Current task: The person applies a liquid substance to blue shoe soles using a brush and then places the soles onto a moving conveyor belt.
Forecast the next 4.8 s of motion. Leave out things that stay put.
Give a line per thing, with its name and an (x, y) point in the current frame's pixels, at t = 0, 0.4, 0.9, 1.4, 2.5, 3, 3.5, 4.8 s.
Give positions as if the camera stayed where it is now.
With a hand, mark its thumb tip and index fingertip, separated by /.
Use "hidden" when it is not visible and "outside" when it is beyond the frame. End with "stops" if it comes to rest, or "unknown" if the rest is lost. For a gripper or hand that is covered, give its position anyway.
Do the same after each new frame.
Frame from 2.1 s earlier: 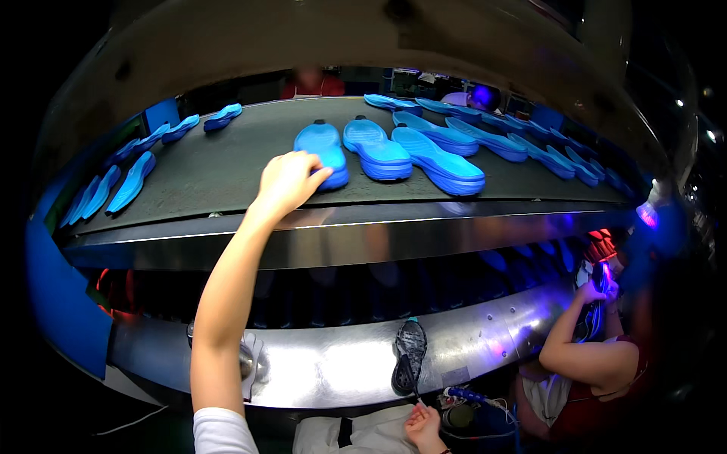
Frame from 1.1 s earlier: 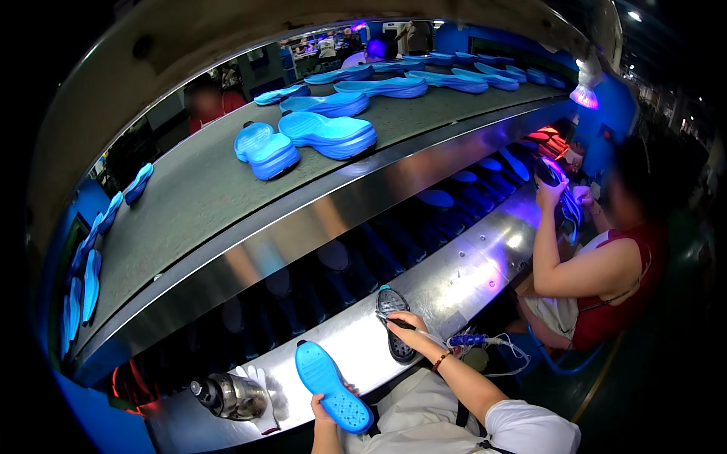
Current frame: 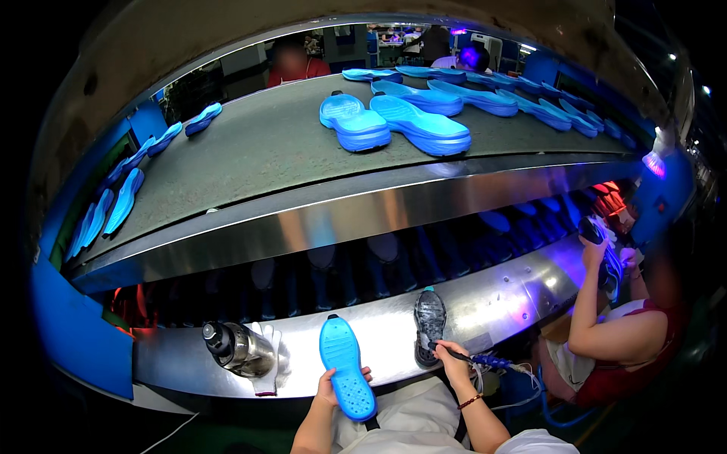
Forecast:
black-handled glue brush with tube: (448, 351) (451, 351) (453, 352) (449, 353) (415, 320) (395, 330) (418, 320) (443, 390)
blue shoe sole: (346, 368) (348, 367) (351, 367) (349, 366) (384, 350) (387, 348) (379, 351) (308, 319)
left hand: (334, 370)/(359, 363) (336, 370)/(361, 362) (338, 369)/(363, 362) (327, 362)/(361, 362) (338, 343)/(401, 334) (352, 340)/(393, 325) (329, 342)/(390, 330) (255, 336)/(318, 287)
right hand: (439, 346)/(437, 343) (443, 346)/(441, 342) (444, 347)/(442, 343) (439, 348)/(438, 344) (417, 322)/(413, 312) (381, 329)/(382, 316) (403, 327)/(399, 315) (437, 407)/(429, 396)

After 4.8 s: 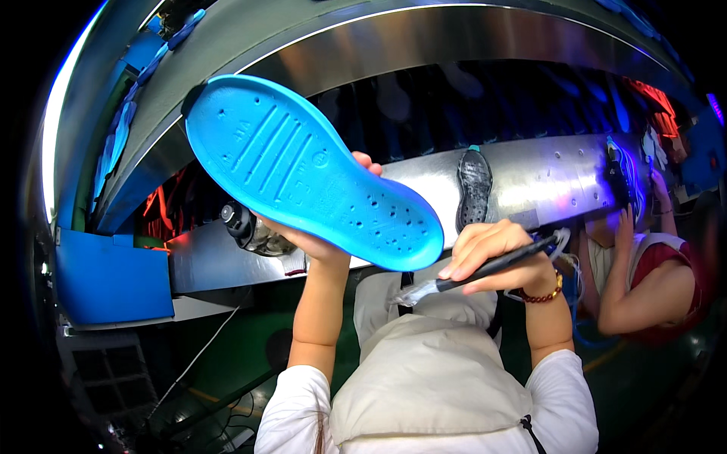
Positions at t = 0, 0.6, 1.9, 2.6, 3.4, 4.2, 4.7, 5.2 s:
black-handled glue brush with tube: (475, 271) (442, 248) (495, 257) (456, 307) (471, 273) (440, 272) (444, 280) (485, 291)
blue shoe sole: (312, 176) (383, 133) (409, 227) (385, 215) (342, 189) (370, 139) (399, 136) (450, 225)
left hand: (253, 207)/(322, 135) (309, 210)/(382, 160) (339, 216)/(381, 211) (325, 186)/(387, 171) (261, 190)/(333, 133) (305, 217)/(349, 171) (311, 196)/(359, 159) (402, 216)/(428, 215)
right hand: (466, 293)/(458, 277) (454, 262)/(445, 240) (486, 274)/(479, 260) (445, 309)/(439, 303) (463, 288)/(457, 273) (438, 284)/(435, 264) (441, 295)/(438, 280) (470, 300)/(462, 294)

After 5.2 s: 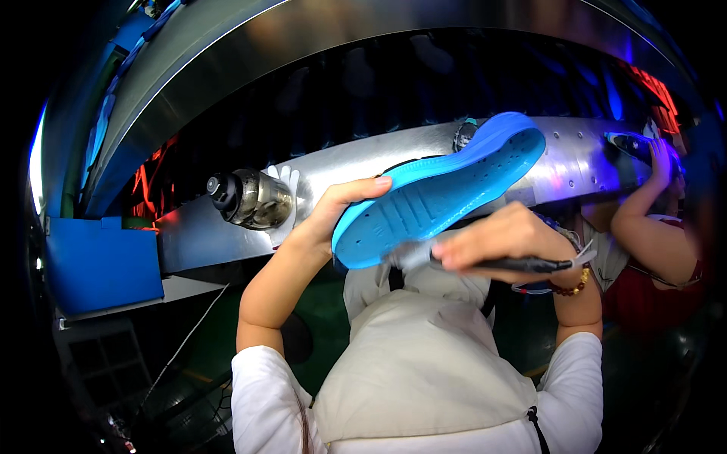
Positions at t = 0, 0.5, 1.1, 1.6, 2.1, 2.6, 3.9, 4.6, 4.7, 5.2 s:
black-handled glue brush with tube: (477, 261) (504, 240) (492, 193) (506, 200) (492, 201) (492, 200) (501, 197) (505, 198) (503, 199) (501, 186)
blue shoe sole: (441, 193) (423, 207) (412, 183) (113, 82) (108, 102) stops
left hand: (389, 178)/(418, 182) (382, 198)/(396, 195) (367, 187)/(406, 182) (108, 160)/(115, 112) outside outside outside outside outside outside
right hand: (461, 271)/(452, 264) (494, 249)/(482, 238) (469, 193)/(467, 180) (519, 200)/(506, 188) (513, 201)/(499, 189) (508, 201)/(497, 192) (517, 200)/(507, 191) (521, 200)/(510, 192) (518, 201)/(508, 192) (518, 189)/(507, 179)

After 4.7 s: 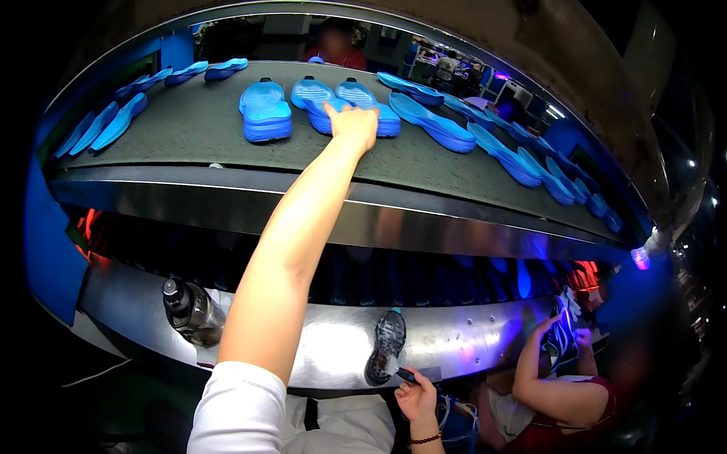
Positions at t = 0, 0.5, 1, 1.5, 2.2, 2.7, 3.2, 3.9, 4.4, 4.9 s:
black-handled glue brush with tube: (403, 373) (402, 364) (396, 368) (419, 370) (378, 332) (373, 391) (369, 381) (394, 405) (378, 385) (378, 414)
blue shoe sole: (266, 109) (266, 109) (233, 157) (276, 344) (337, 360) (317, 348) (332, 349) (271, 304) (301, 273) (373, 338)
blue shoe sole: (316, 103) (378, 112) (377, 125) (377, 125) (377, 125) hidden hidden hidden hidden hidden
blue shoe sole: (369, 107) (425, 137) (422, 143) (422, 143) (422, 143) hidden hidden hidden hidden hidden
left hand: (361, 127)/(370, 117) (400, 142)/(412, 126) (202, 168)/(199, 168) (261, 361)/(291, 332) (295, 340)/(347, 339) (272, 324)/(336, 326) (286, 326)/(337, 321) (217, 306)/(296, 278) (259, 327)/(325, 297) (312, 339)/(349, 341)
right hand: (417, 375)/(408, 368) (418, 366)/(409, 358) (414, 369)/(405, 362) (424, 375)/(421, 361) (364, 332)/(362, 321) (365, 394)/(360, 383) (364, 388)/(359, 375) (378, 408)/(373, 395) (381, 394)/(374, 376) (374, 425)/(364, 414)

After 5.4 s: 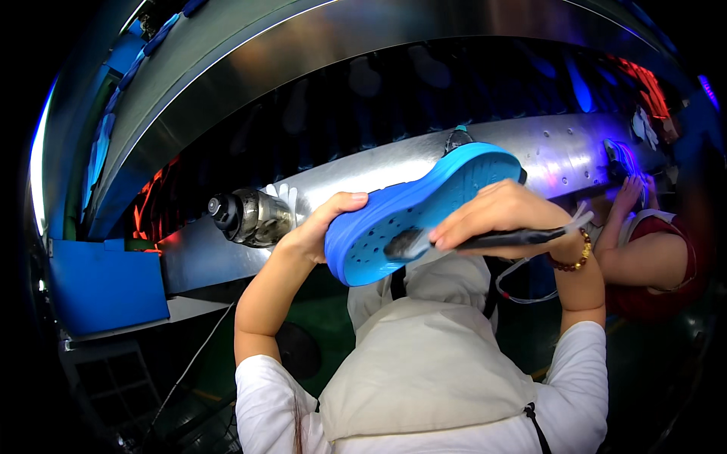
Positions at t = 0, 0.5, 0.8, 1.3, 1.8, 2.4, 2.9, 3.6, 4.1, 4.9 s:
black-handled glue brush with tube: (475, 239) (488, 228) (480, 232) (418, 236) (442, 275) (446, 215) (438, 256) (461, 261) (497, 235) (459, 172)
blue shoe sole: (420, 211) (392, 204) (370, 204) (377, 206) (346, 189) (334, 129) (356, 121) (449, 181) (436, 219) (422, 189)
left hand: (363, 193)/(393, 201) (308, 200)/(348, 197) (277, 203)/(312, 190) (321, 182)/(379, 164) (278, 180)/(344, 141) (270, 195)/(332, 135) (303, 177)/(349, 142) (382, 165)/(421, 173) (396, 199)/(410, 209) (398, 193)/(410, 186)
right hand: (470, 263)/(451, 254) (480, 237)/(465, 225) (471, 246)/(459, 230) (411, 239)/(403, 229) (425, 271)/(413, 257) (447, 235)/(433, 212) (445, 258)/(434, 237) (457, 270)/(437, 265) (492, 247)/(474, 243) (433, 176)/(437, 187)

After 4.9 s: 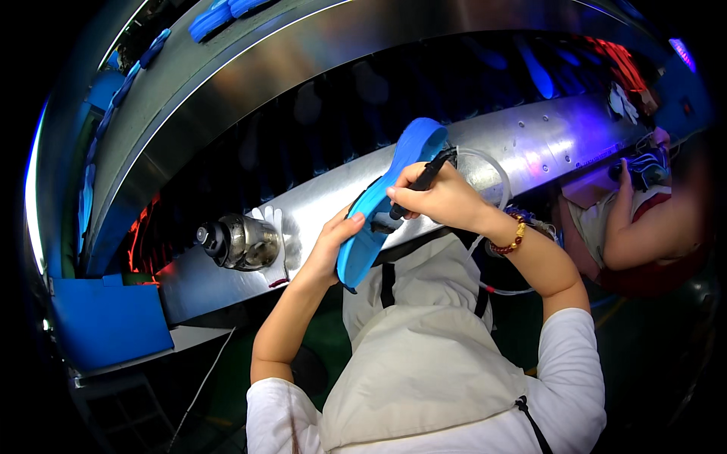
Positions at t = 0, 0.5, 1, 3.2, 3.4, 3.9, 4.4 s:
black-handled glue brush with tube: (418, 185) (415, 157) (399, 184) (456, 195) (468, 190) (435, 193) (411, 140)
blue shoe sole: (386, 204) (386, 197) (376, 202) hidden hidden hidden (76, 166)
blue shoe sole: (211, 20) (211, 20) (211, 20) (177, 114) (205, 159) (380, 204) (395, 208)
left hand: (361, 214)/(376, 202) (362, 212)/(368, 196) (341, 208)/(372, 199) (139, 193)/(141, 176) (202, 230)/(222, 197) (319, 212)/(381, 191) (339, 206)/(402, 186)
right hand: (392, 193)/(399, 202) (397, 153)/(403, 171) (388, 190)/(398, 170) (485, 181)/(453, 185) (476, 184)/(457, 177) (438, 197)/(427, 184) (398, 145)/(392, 136)

